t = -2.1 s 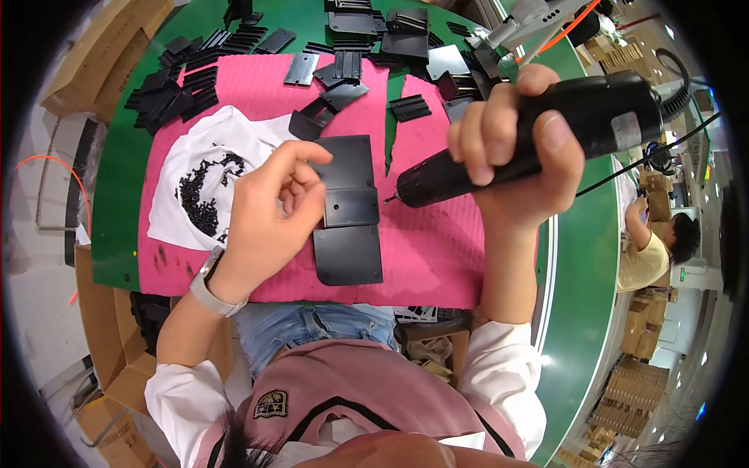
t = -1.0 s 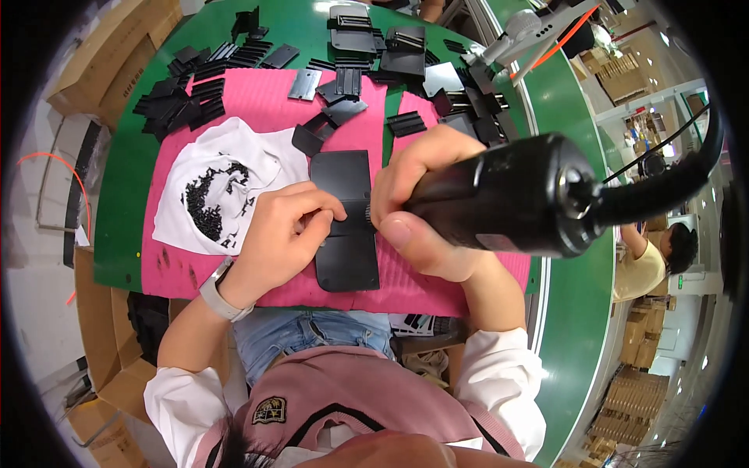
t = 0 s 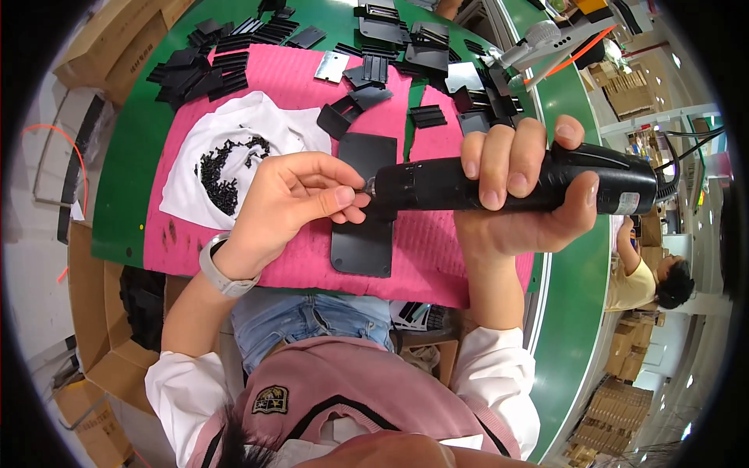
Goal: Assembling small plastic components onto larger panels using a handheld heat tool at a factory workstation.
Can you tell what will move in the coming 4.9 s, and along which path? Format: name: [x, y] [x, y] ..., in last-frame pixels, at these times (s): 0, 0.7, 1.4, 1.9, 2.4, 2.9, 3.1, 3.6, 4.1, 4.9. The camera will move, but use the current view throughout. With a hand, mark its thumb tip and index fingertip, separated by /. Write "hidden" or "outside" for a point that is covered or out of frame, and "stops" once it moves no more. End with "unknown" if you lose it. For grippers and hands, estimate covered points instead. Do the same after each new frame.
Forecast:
black corded electric screwdriver: [515, 183] [505, 148] [491, 153] [520, 205] [542, 205] stops
black hinged panel: [364, 208] [362, 209] [359, 212] [352, 191] [310, 198] [80, 258] [89, 311] hidden hidden hidden
black hinged panel: [427, 49] [427, 49] [427, 49] [427, 49] [427, 49] [427, 49] [427, 49] [437, 43] [335, 100] [287, 113]
left hand: [348, 199]/[354, 185] [351, 195]/[339, 182] [350, 192]/[338, 177] [326, 209]/[320, 163] [292, 235]/[233, 130] [55, 264]/[62, 239] [80, 308]/[84, 297] [57, 247]/[58, 233] [306, 98]/[314, 72] [282, 107]/[284, 94]
right hand: [603, 185]/[571, 125] [429, 175]/[432, 122] [399, 190]/[411, 135] [513, 205]/[537, 180] [333, 253]/[342, 205] [356, 101]/[365, 62] [410, 41]/[445, 24] [445, 37]/[463, 27] [387, 96]/[375, 94] [365, 141]/[377, 126]

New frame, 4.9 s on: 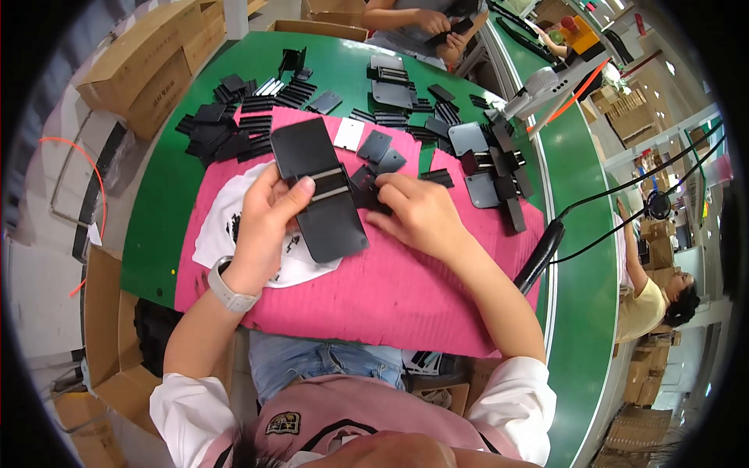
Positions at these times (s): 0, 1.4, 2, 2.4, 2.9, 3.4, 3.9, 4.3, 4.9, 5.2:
black corded electric screwdriver: [540, 256] [540, 256] [527, 265] [554, 241] [590, 269] [557, 272] [557, 241] [550, 242] [545, 229] [544, 234]
black hinged panel: [318, 190] [394, 259] [398, 259] stops
small black ribbed cover plate: [372, 197] [402, 254] [409, 258] stops
left hand: [311, 178]/[312, 164] [256, 220]/[253, 208] [250, 193]/[247, 200] [332, 211]/[336, 218] [398, 238]/[405, 241] [394, 248]/[400, 243] [372, 250]/[366, 219] [383, 247]/[377, 222] stops
right hand: [383, 205]/[394, 192] [414, 273]/[416, 256] [527, 237]/[544, 247] [588, 218]/[557, 192] [611, 254]/[596, 193] [589, 285]/[568, 222] [537, 237]/[512, 190] [522, 248]/[507, 196] [485, 235]/[486, 200] [494, 243]/[488, 210]

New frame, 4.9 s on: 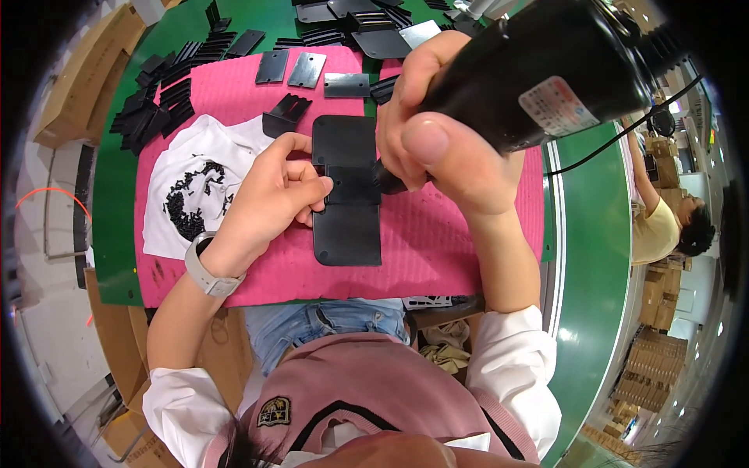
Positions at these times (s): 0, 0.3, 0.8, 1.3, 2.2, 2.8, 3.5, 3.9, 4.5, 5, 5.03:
black corded electric screwdriver: [515, 94] [518, 106] [533, 126] [499, 162] [474, 165] [477, 115] [447, 80] [449, 105] [540, 153] [549, 169] [549, 169]
black hinged panel: [346, 191] [345, 190] [343, 192] [343, 192] [343, 192] [347, 191] [348, 194] [347, 192] [72, 245] hidden hidden
black hinged panel: [377, 32] [377, 32] [377, 32] [377, 32] [377, 32] [377, 32] [377, 32] [377, 32] [377, 32] [393, 46] [390, 46]
left hand: [328, 182]/[324, 156] [328, 183]/[323, 156] [305, 181]/[310, 155] [330, 224]/[320, 208] [330, 220]/[312, 207] [320, 178]/[307, 158] [328, 185]/[320, 172] [333, 181]/[323, 167] [75, 266]/[67, 267] [139, 320]/[139, 319] [134, 318]/[133, 317]
right hand: [411, 131]/[417, 84] [431, 143]/[423, 96] [542, 132]/[491, 63] [627, 205]/[557, 110] [563, 187]/[487, 96] [519, 106]/[428, 51] [333, 130]/[333, 82] [312, 176]/[333, 110] [529, 150]/[558, 129] [356, 38]/[386, 0] [358, 39]/[388, 4]

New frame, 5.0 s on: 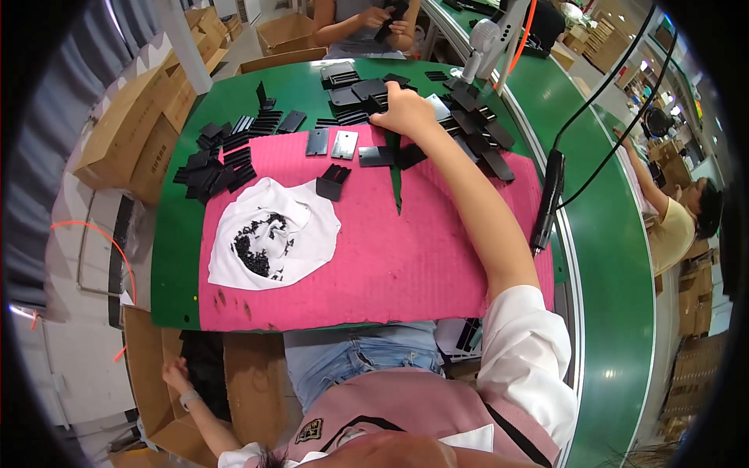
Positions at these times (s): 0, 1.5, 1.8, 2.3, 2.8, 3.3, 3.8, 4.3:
black corded electric screwdriver: [548, 201] [548, 201] [548, 201] [548, 201] [548, 201] [545, 201] [528, 149] [496, 112]
black hinged panel: [400, 123] [314, 175] [319, 183] [336, 220] [374, 237] stops
small black ribbed cover plate: [376, 156] [342, 173] [338, 183] [339, 221] [378, 238] stops
left hand: [169, 358]/[169, 356] [313, 183]/[312, 163] [318, 186]/[316, 169] [336, 212]/[332, 185] [254, 233]/[247, 225] [249, 227]/[241, 227] [267, 202]/[267, 211] [358, 194]/[363, 213]
right hand: [377, 117]/[396, 84] [358, 160]/[359, 148] [351, 177]/[358, 159] [351, 214]/[361, 183] [390, 233]/[400, 201] [536, 195]/[563, 186] [515, 159]/[503, 126] [505, 94]/[459, 52]

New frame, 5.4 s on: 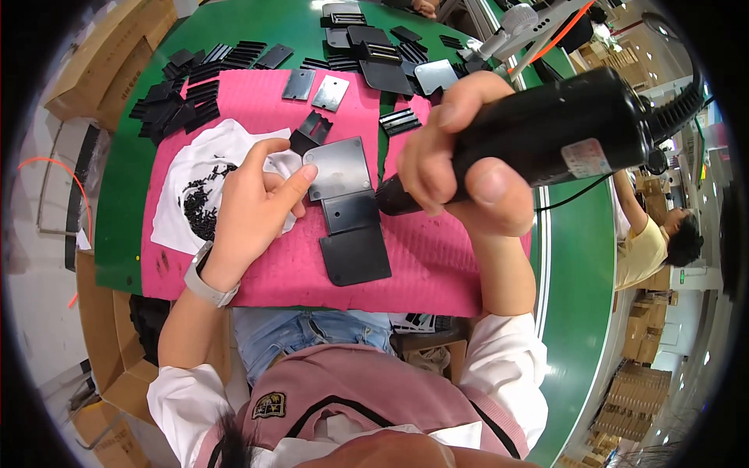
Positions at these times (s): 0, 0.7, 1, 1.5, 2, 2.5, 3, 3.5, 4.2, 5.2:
black corded electric screwdriver: [515, 140] [492, 136] [497, 137] [507, 145] [481, 179] [459, 151] [479, 146] [480, 128] [459, 123] [529, 195]
black hinged panel: [348, 211] [347, 214] [347, 214] [347, 215] [356, 210] [356, 210] [356, 210] [356, 210] [354, 211] [58, 284]
left hand: [316, 173]/[298, 158] [336, 201]/[327, 189] [335, 201]/[326, 189] [336, 199]/[326, 191] [277, 137]/[330, 155] [305, 173]/[333, 179] [336, 218]/[333, 209] [328, 188]/[320, 171] [342, 203]/[336, 190] [66, 299]/[64, 290]
right hand: [490, 172]/[454, 105] [460, 168]/[434, 126] [460, 172]/[432, 132] [432, 186]/[423, 146] [592, 240]/[500, 114] [573, 186]/[477, 89] [584, 178]/[480, 85] [507, 128]/[432, 81] [376, 187]/[375, 137] [513, 189]/[541, 172]

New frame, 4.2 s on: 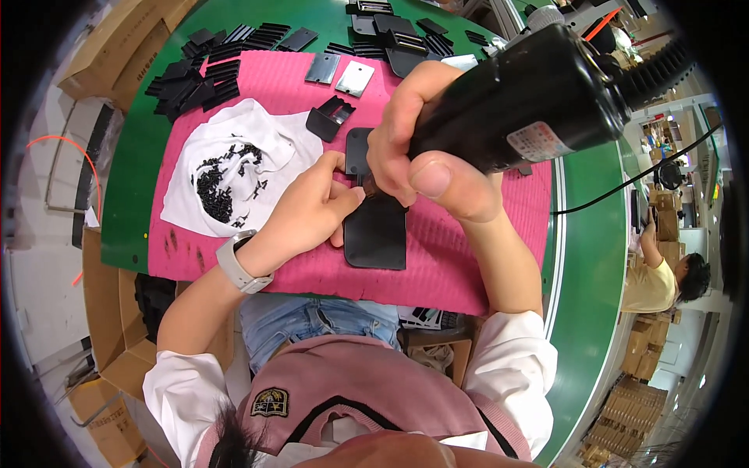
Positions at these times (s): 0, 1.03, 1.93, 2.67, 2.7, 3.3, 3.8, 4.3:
black corded electric screwdriver: [503, 115] [548, 198] [563, 208] stops
black hinged panel: [374, 201] [64, 261] hidden hidden hidden hidden hidden hidden
black hinged panel: [405, 48] [405, 48] [391, 43] [358, 160] [358, 159] [354, 160] [373, 187] [373, 187]
small black ribbed cover plate: [419, 111] [419, 111] hidden [417, 103] [423, 97] [358, 161] [383, 181] [383, 181]
left hand: [362, 192]/[355, 179] [71, 276]/[69, 267] [176, 145]/[193, 115] [352, 133]/[366, 124] [349, 130]/[366, 124] [342, 133]/[356, 125] [309, 166]/[297, 150] [254, 154]/[249, 149]
right hand: [411, 174]/[408, 123] [532, 191]/[561, 177] [376, 75]/[430, 24] [426, 115]/[422, 100] [430, 107]/[429, 96] [359, 150]/[368, 125] [436, 119]/[436, 115] [490, 130]/[489, 131]

